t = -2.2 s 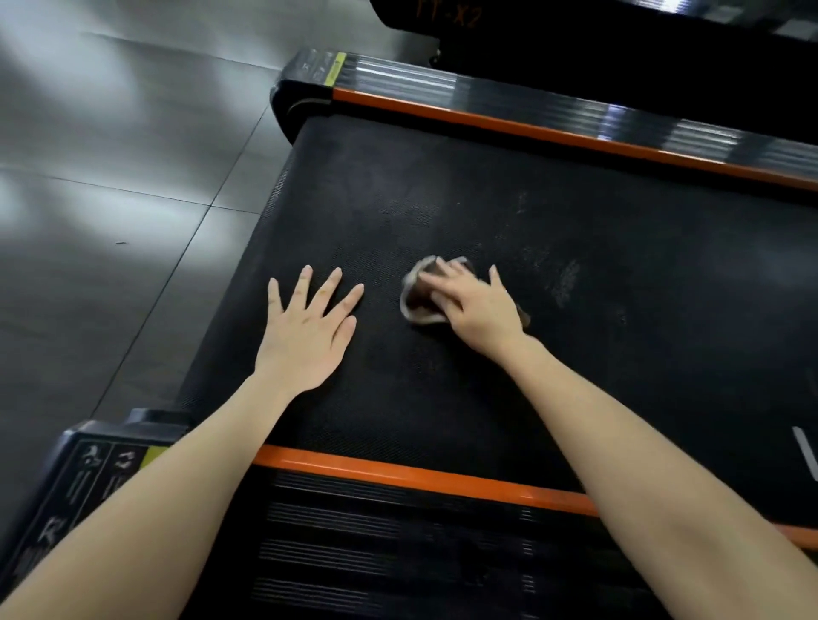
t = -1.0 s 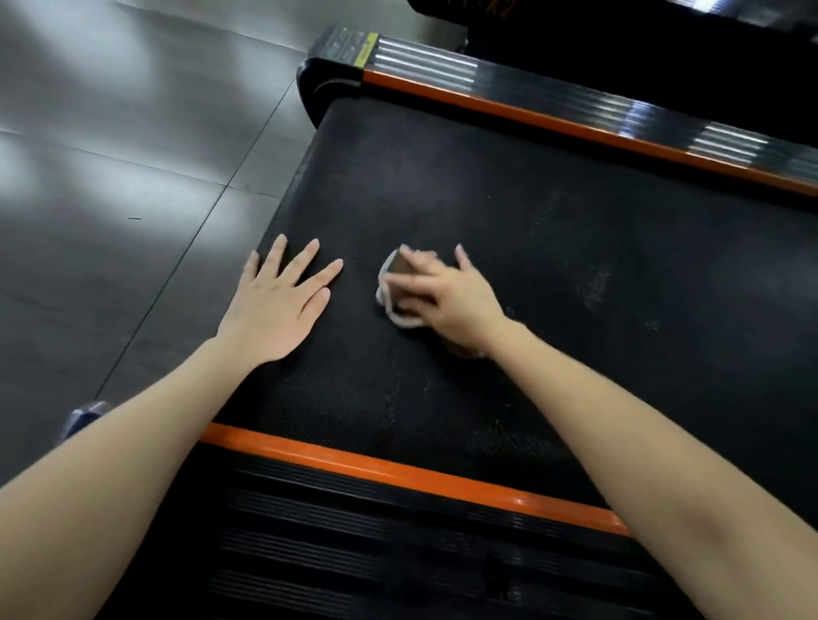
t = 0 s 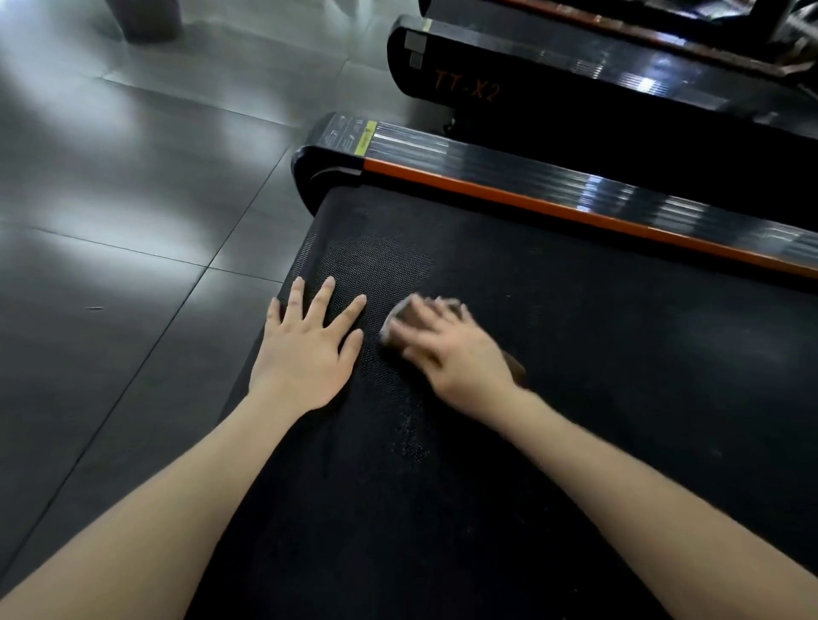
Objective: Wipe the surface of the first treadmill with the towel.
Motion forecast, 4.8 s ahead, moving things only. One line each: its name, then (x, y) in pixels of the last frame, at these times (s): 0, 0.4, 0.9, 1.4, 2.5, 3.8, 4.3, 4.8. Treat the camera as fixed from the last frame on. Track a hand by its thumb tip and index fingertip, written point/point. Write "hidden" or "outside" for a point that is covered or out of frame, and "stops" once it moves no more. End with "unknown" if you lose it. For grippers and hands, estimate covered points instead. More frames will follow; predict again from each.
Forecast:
brown towel with white trim: (424, 329) (441, 222) (401, 216) (395, 252) (488, 570) (303, 467) (320, 354) (379, 248)
left hand: (361, 327)/(361, 290) (359, 328)/(358, 294) (358, 331)/(356, 302) (357, 326)/(356, 291) (343, 432)/(350, 380) (268, 351)/(282, 326) (279, 286)/(295, 257) (305, 263)/(306, 239)
right hand: (408, 342)/(393, 318) (432, 218)/(425, 204) (393, 222)/(383, 207) (395, 255)/(380, 239) (484, 617)/(444, 578) (294, 482)/(263, 464) (313, 401)/(307, 362) (375, 258)/(365, 243)

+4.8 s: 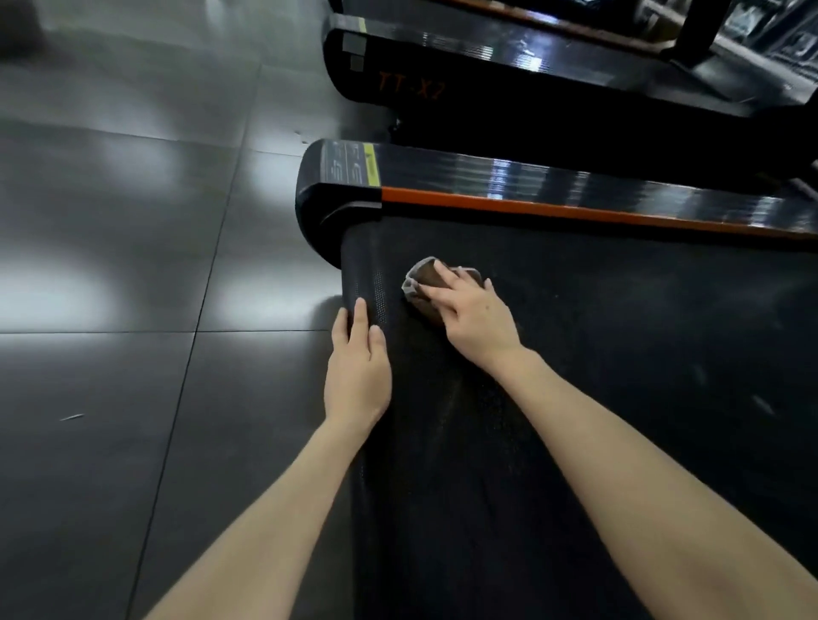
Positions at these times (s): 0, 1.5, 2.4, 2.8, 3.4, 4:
brown towel with white trim: (436, 288) (408, 220) (363, 344) (377, 558) (474, 587) (495, 589)
left hand: (373, 322)/(358, 294) (368, 328)/(355, 297) (282, 394)/(286, 381) (310, 391)/(319, 375) outside outside/(545, 579)
right hand: (437, 300)/(417, 284) (396, 221)/(388, 211) (356, 369)/(333, 369) (402, 603)/(367, 598) outside/(605, 579) outside/(621, 554)

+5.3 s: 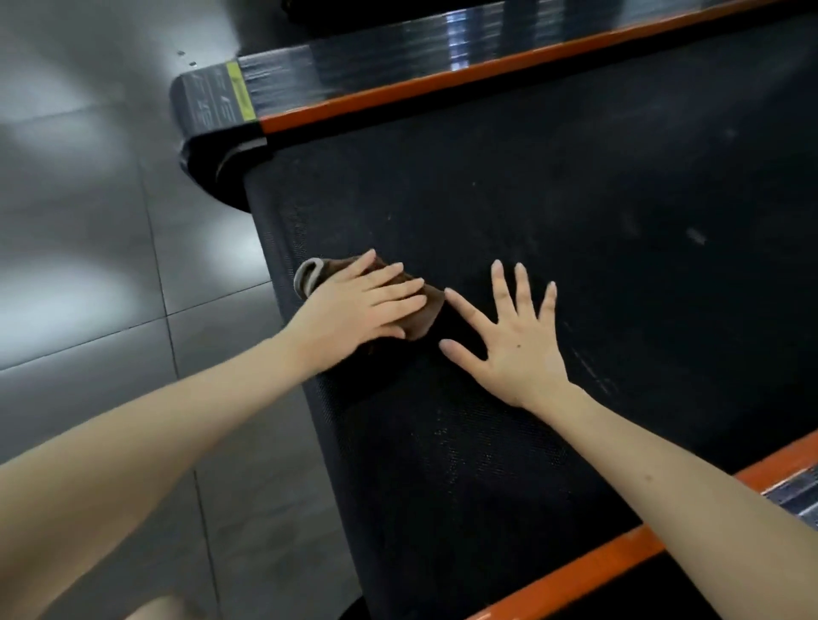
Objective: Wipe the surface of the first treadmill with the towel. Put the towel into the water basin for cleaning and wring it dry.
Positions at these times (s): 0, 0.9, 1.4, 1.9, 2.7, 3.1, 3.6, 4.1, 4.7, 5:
brown towel with white trim: (377, 294) (424, 428) outside hidden hidden hidden outside outside outside outside
left hand: (403, 329)/(416, 302) (469, 449)/(465, 429) (132, 530)/(234, 516) unknown
right hand: (443, 338)/(450, 285) (486, 310)/(483, 275) (369, 498)/(356, 426) unknown

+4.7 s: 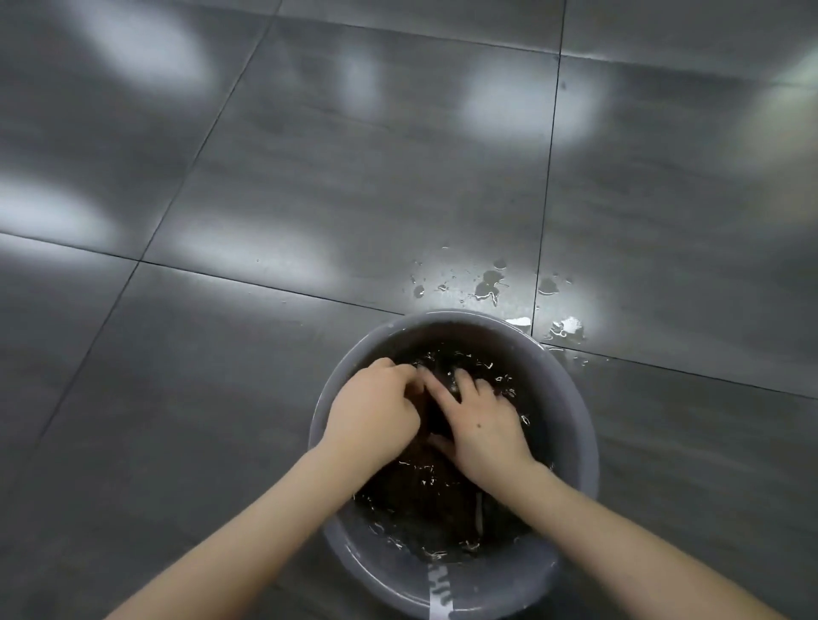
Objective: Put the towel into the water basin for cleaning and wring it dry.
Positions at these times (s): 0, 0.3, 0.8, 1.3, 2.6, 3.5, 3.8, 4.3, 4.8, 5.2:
brown towel with white trim: (424, 454) (428, 442) (447, 473) (440, 473) (443, 432) (443, 425) (447, 428) (441, 429) (471, 438) (451, 449)
left hand: (398, 391)/(424, 383) (398, 410)/(415, 385) (426, 369)/(455, 398) (419, 387)/(437, 410) (421, 374)/(439, 395) (418, 361)/(445, 367) (426, 358)/(451, 406) (422, 351)/(425, 405) (484, 363)/(503, 400) (438, 377)/(435, 417)
right hand: (434, 449)/(425, 374) (442, 417)/(432, 377) (432, 403)/(445, 448) (443, 402)/(451, 426) (425, 432)/(435, 425) (447, 388)/(425, 418) (458, 395)/(422, 411) (458, 390)/(429, 428) (492, 372)/(446, 395) (478, 394)/(463, 448)

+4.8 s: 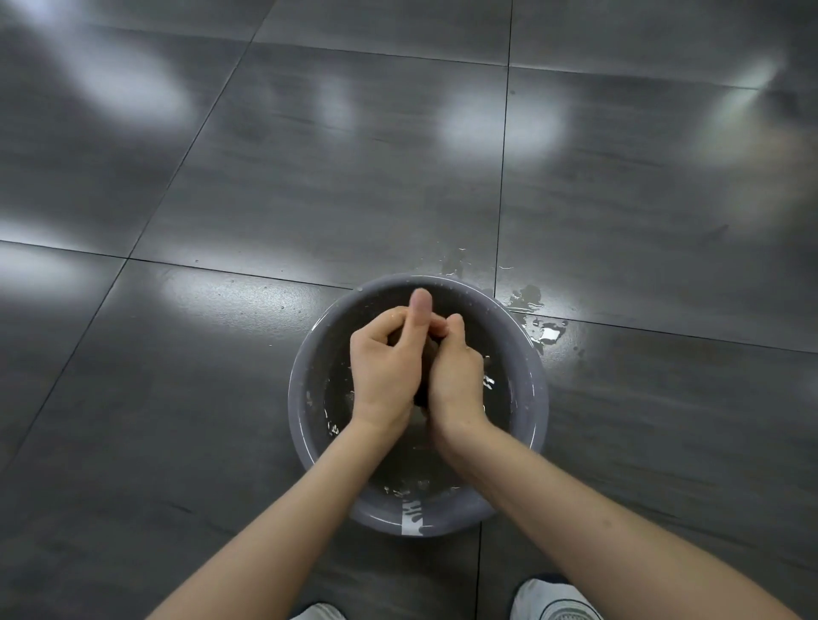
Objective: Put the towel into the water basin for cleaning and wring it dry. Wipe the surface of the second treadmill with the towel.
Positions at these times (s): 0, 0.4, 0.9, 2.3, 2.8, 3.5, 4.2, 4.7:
brown towel with white trim: (426, 364) (409, 375) (408, 361) hidden hidden hidden hidden hidden
left hand: (427, 289)/(447, 322) (397, 319)/(393, 345) (426, 311)/(417, 309) unknown
right hand: (445, 316)/(405, 335) (429, 325)/(419, 373) (424, 310)/(401, 345) unknown

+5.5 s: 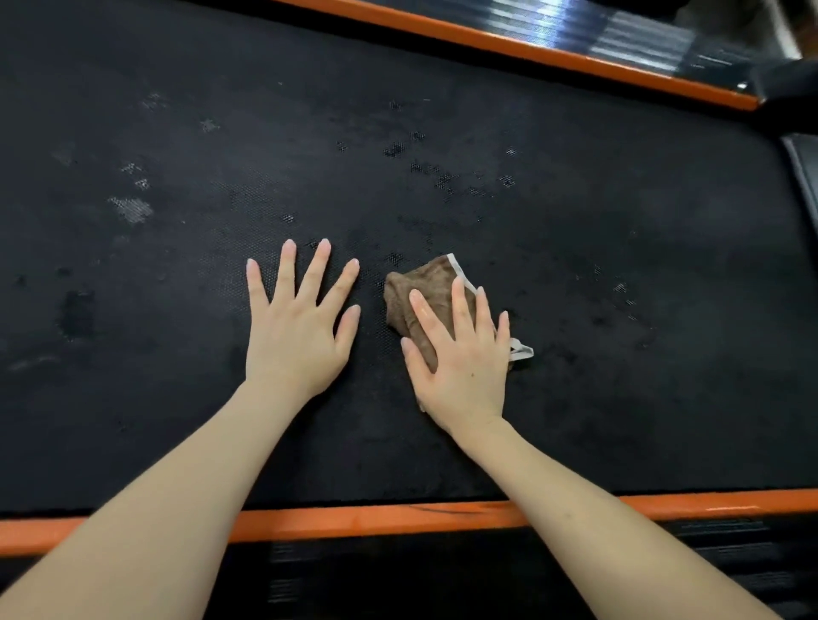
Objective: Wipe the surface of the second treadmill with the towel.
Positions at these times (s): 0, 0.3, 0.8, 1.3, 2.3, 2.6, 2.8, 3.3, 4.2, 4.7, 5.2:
brown towel with white trim: (441, 320) (443, 328) (710, 355) (769, 398) (794, 345) (765, 393) (815, 376) outside (764, 235) (752, 185) (725, 164)
left hand: (355, 306)/(348, 264) (364, 313)/(348, 274) (537, 323)/(529, 283) (622, 302)/(612, 263) (687, 334)/(680, 287) (688, 334)/(681, 288) (694, 336)/(683, 287) (705, 313)/(687, 268) (687, 238)/(677, 199) (647, 194)/(637, 156) (646, 192)/(637, 154)
right hand: (408, 338)/(418, 292) (403, 341)/(424, 306) (675, 345)/(702, 317) (761, 394)/(742, 360) (766, 331)/(773, 303) (728, 395)/(729, 358) (808, 370)/(799, 339) outside/(807, 350) (742, 232)/(733, 212) (741, 168)/(738, 152) (718, 143)/(709, 128)

